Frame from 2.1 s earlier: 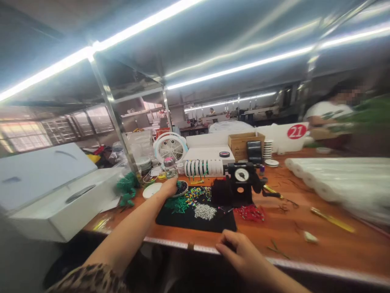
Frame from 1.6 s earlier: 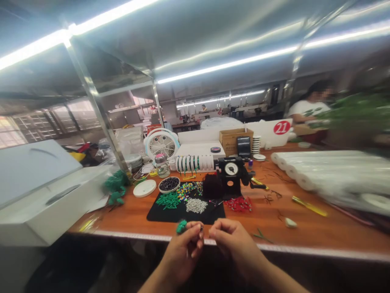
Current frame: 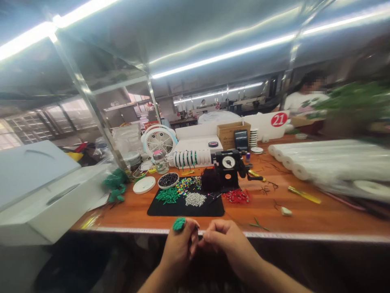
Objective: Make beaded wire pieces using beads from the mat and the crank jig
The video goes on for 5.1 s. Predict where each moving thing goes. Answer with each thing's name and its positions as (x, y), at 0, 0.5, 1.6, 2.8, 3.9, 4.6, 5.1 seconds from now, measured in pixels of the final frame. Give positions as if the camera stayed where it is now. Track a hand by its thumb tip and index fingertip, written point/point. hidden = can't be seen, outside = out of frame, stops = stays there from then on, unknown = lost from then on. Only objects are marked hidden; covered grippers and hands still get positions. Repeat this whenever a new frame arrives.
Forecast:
green beaded flower piece: (179, 225) (179, 226) (185, 230) (191, 231) (202, 222) (197, 219) (197, 219)
left hand: (193, 218)/(197, 232) (194, 220)/(197, 232) (205, 223)/(206, 229) (205, 217)/(206, 225) (214, 226)/(212, 237) (210, 222)/(206, 232) (207, 221)/(204, 229)
right hand: (202, 234)/(209, 243) (200, 232)/(206, 243) (209, 218)/(212, 224) (210, 215)/(209, 223) (209, 221)/(212, 228) (213, 224)/(214, 232) (213, 227)/(216, 234)

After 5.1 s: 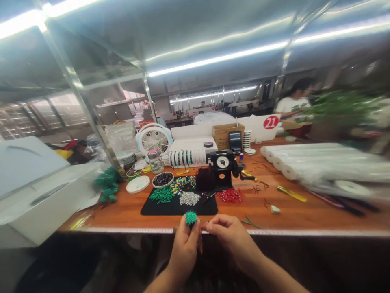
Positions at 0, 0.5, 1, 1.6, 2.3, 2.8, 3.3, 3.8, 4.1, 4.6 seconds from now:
green beaded flower piece: (191, 218) (195, 228) (194, 220) (161, 209) (130, 199) stops
pink-handled pliers: (325, 199) (325, 199) (325, 199) (325, 199) (325, 199) (325, 199) (313, 196) (304, 194) (209, 244) (201, 244)
left hand: (200, 220)/(198, 228) (200, 231)/(199, 235) (200, 225)/(197, 231) unknown
right hand: (206, 225)/(209, 233) (204, 223)/(206, 231) (205, 233)/(209, 244) (210, 223)/(213, 233) (217, 234)/(213, 241) (243, 212)/(240, 217) (303, 185)/(300, 186) (305, 196)/(302, 201) (215, 238)/(212, 267) (204, 233)/(207, 256)

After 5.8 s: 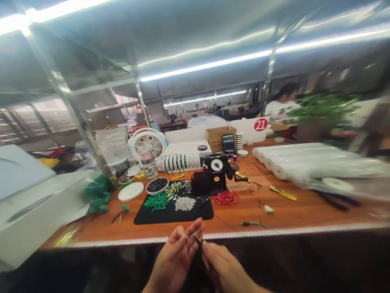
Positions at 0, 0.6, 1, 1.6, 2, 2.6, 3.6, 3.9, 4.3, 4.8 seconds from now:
pink-handled pliers: (202, 245) (294, 186) (317, 202) stops
left hand: (185, 236)/(182, 242) (184, 229)/(182, 234) (186, 221)/(183, 227) (134, 182)/(134, 185) (194, 186)/(194, 185) unknown
right hand: (204, 241)/(210, 266) (283, 191)/(285, 190) (209, 228)/(214, 233) (213, 221)/(220, 228) (214, 221)/(220, 226) (217, 222)/(220, 226) (216, 218)/(216, 223) (217, 221)/(217, 225) (217, 223)/(217, 227) (218, 217)/(218, 221)

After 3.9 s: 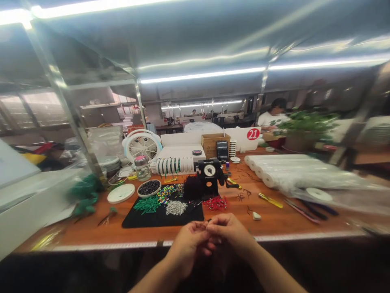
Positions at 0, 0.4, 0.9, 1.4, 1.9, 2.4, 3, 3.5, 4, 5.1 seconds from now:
left hand: (215, 231)/(210, 227) (217, 241)/(216, 240) (216, 241)/(212, 244) (218, 239)/(219, 242) (201, 223)/(202, 227) (198, 222)/(199, 232) (198, 222)/(198, 237) (206, 223)/(203, 239) (212, 217)/(211, 226) (203, 219)/(204, 223)
right hand: (208, 227)/(208, 231) (208, 229)/(208, 233) (210, 223)/(209, 227) (210, 225)/(209, 230) (210, 220)/(211, 226) (203, 227)/(206, 237) (203, 228)/(205, 238) (208, 221)/(211, 235) (215, 216)/(219, 230) (218, 223)/(220, 230)

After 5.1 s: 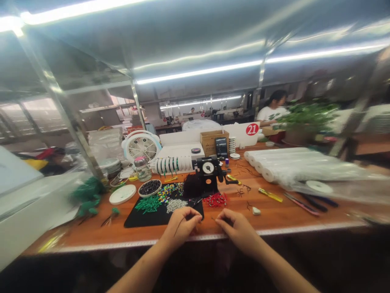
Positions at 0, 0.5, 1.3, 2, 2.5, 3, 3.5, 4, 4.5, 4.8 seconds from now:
thin brown wire: (209, 219) (214, 217) (211, 216) (217, 217) (217, 215) (213, 215) (212, 217) (212, 216) (210, 220) (210, 220)
left hand: (202, 216)/(203, 220) (212, 215)/(213, 219) (195, 199)/(198, 204) (217, 218)/(217, 219) (216, 214)/(215, 218) (205, 200)/(209, 203) (197, 201)/(199, 204) (193, 204)/(198, 206) (191, 205)/(197, 208) (190, 206)/(196, 208)

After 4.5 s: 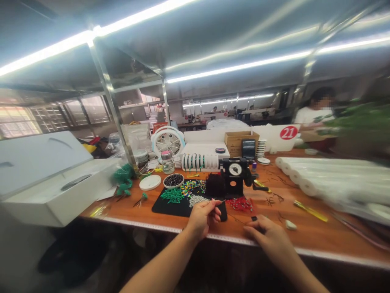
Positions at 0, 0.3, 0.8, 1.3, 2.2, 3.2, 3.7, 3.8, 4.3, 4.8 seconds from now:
thin brown wire: (235, 218) (234, 218) (236, 216) (235, 214) (233, 210) (231, 207) (230, 206) (230, 206) (235, 204) (239, 202)
left hand: (216, 200)/(221, 204) (216, 200)/(220, 204) (236, 211)/(242, 218) (190, 190)/(192, 191) (228, 205)/(225, 206) (230, 204)/(226, 205) (229, 206)/(228, 207) (229, 207)/(229, 208) (235, 207)/(241, 209) (240, 205)/(241, 208)
right hand: (246, 226)/(246, 230) (246, 226)/(245, 229) (235, 221)/(235, 227) (243, 216)/(242, 221) (239, 212)/(239, 219) (234, 210)/(234, 216) (232, 208)/(233, 215) (232, 208)/(231, 214) (236, 207)/(232, 203) (241, 203)/(238, 202)

